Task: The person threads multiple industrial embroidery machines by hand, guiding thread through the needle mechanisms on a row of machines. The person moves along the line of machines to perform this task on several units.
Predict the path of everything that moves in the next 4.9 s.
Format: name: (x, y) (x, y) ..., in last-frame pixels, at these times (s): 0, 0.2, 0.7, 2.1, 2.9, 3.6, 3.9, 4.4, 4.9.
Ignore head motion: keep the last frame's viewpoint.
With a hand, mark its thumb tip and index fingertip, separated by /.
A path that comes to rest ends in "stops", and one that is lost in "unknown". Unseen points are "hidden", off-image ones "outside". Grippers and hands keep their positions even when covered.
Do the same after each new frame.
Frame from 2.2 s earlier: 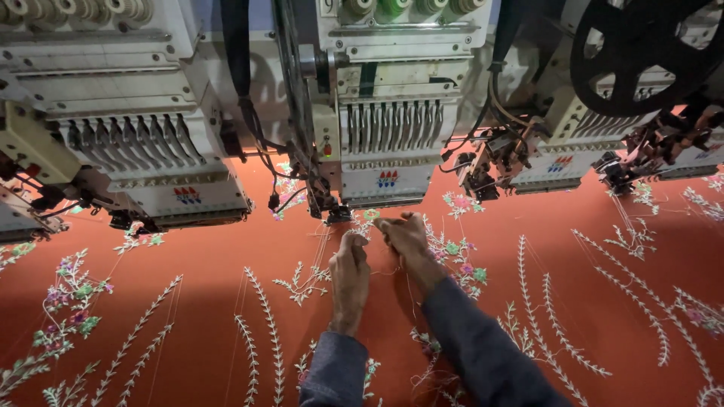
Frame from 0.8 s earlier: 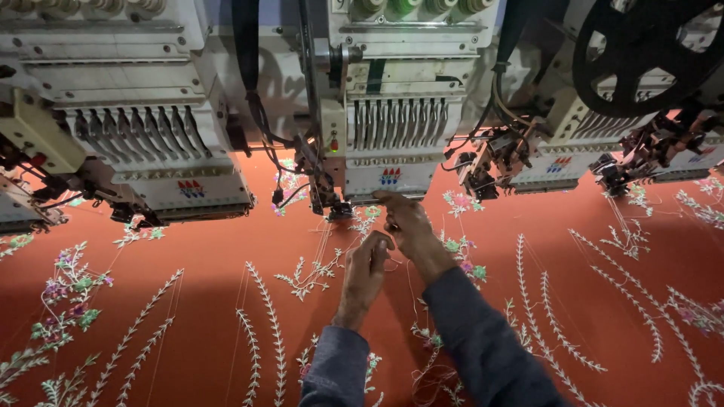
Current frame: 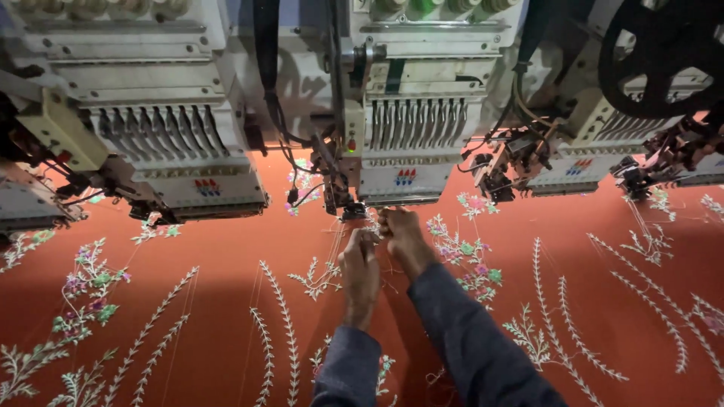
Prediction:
white embroidery thread: (374, 230) (374, 226) (375, 227) (390, 229) (380, 228) (389, 240) (388, 233) (395, 235) (414, 274)
left hand: (368, 240)/(378, 239) (368, 239)/(379, 239) (365, 238)/(378, 237) (384, 245)/(393, 239) (370, 243)/(380, 238) (383, 246)/(387, 239) (387, 254)/(397, 246) (394, 248)/(401, 244) (418, 287)/(416, 268)
right hand: (382, 214)/(388, 208) (375, 210)/(391, 207) (377, 214)/(398, 211) (392, 206)/(379, 200) (384, 217)/(378, 217) (400, 245)/(394, 245) (390, 225)/(388, 232) (389, 202)/(381, 199) (437, 279)/(428, 271)

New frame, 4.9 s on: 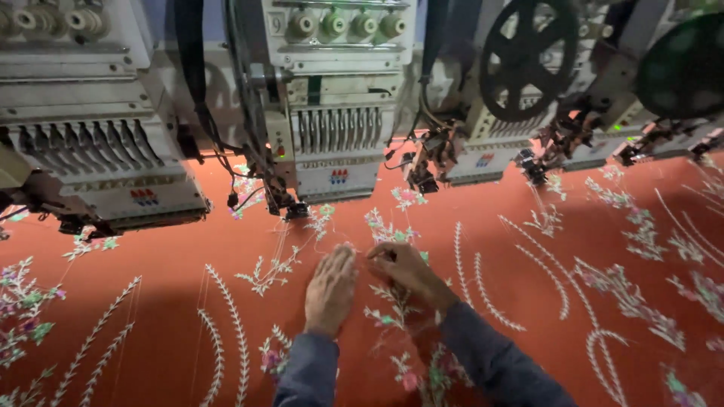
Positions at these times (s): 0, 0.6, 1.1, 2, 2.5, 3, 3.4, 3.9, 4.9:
left hand: (356, 273)/(354, 257) outside/(383, 352) (334, 386)/(339, 351) (337, 401)/(336, 357) outside/(348, 371) outside/(352, 382) outside outside unknown
right hand: (370, 264)/(363, 257) (439, 322)/(437, 302) outside/(353, 369) outside/(333, 364) outside/(385, 363) outside outside outside unknown

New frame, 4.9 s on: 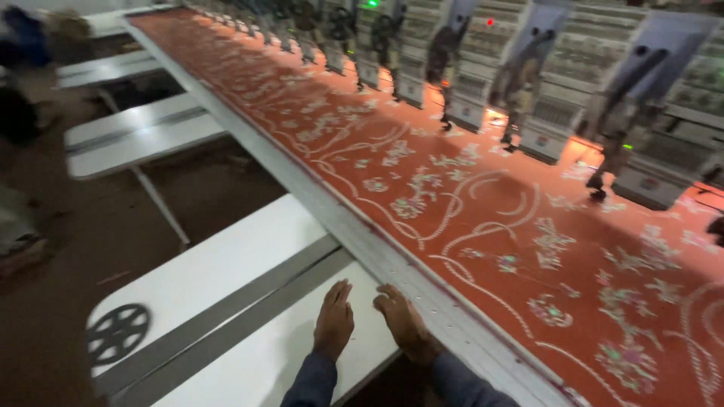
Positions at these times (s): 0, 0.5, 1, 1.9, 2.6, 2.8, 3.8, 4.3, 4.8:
left hand: (346, 302)/(350, 283) (216, 382)/(214, 357) outside outside outside outside outside (98, 286)/(108, 265) (235, 231)/(249, 218)
right hand: (377, 307)/(377, 309) (252, 371)/(250, 374) outside outside outside outside (27, 351)/(49, 333) (152, 299)/(159, 287) (247, 247)/(261, 243)

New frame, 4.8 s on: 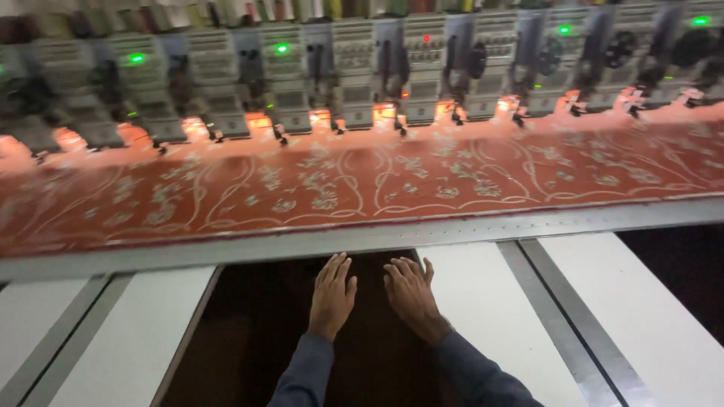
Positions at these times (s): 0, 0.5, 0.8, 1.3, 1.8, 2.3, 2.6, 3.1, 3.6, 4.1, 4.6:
left hand: (355, 278)/(350, 261) (382, 217)/(382, 203) (391, 183)/(389, 170) (401, 165)/(402, 155) (395, 154)/(398, 145) (365, 155)/(366, 146) (343, 161)/(344, 153) (311, 162)/(311, 155) (326, 161)/(328, 154) (393, 150)/(394, 145) (411, 147)/(411, 140)
right hand: (386, 276)/(383, 267) (408, 216)/(409, 210) (414, 183)/(415, 178) (415, 165)/(420, 158) (406, 161)/(408, 153) (377, 152)/(377, 150) (355, 160)/(356, 153) (322, 165)/(325, 161) (338, 164)/(342, 157) (399, 155)/(405, 150) (417, 145)/(420, 141)

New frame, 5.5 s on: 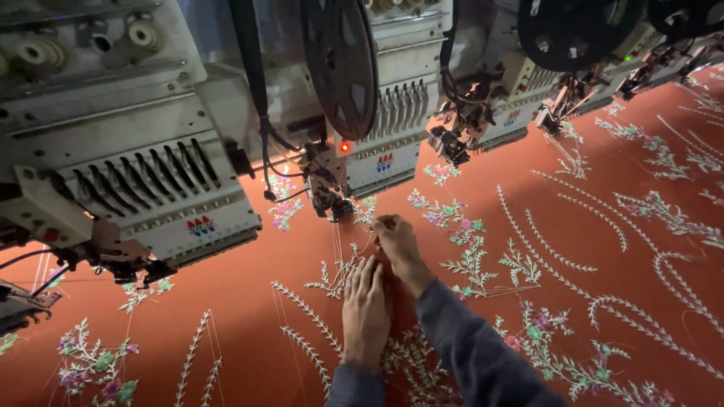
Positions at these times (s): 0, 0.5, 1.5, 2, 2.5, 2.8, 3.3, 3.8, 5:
left hand: (379, 294)/(378, 264) (377, 291)/(365, 255) (360, 265)/(365, 257) (375, 246)/(385, 239) (384, 260)/(391, 255) stops
right hand: (374, 222)/(374, 225) (364, 206)/(363, 202) (373, 215)/(394, 198) (383, 264)/(385, 253) (383, 211)/(388, 208) (372, 202)/(379, 198) (372, 208)/(380, 202) (382, 221)/(397, 208) (374, 196)/(379, 198)

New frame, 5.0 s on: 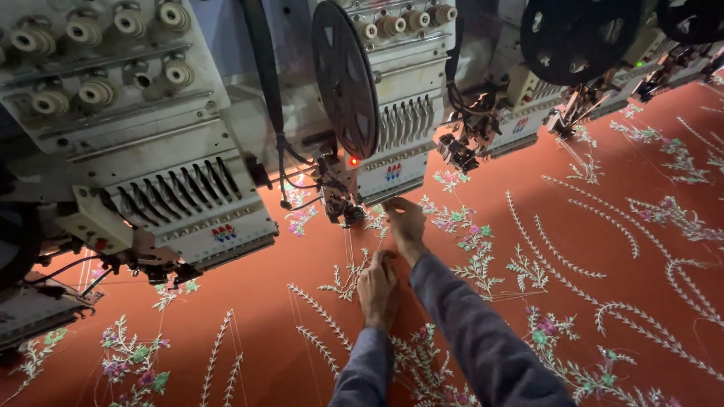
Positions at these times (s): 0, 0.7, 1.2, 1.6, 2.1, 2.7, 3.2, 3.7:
white embroidery thread: (382, 237) (400, 259) (393, 242) (394, 241) (400, 242) (405, 248) stops
right hand: (383, 200)/(387, 202) (407, 282)/(400, 282) (396, 209)/(399, 207) (392, 205)/(398, 205) (399, 214)/(412, 205) (413, 241)/(409, 235) (400, 200)/(409, 194) (399, 203)/(399, 197)

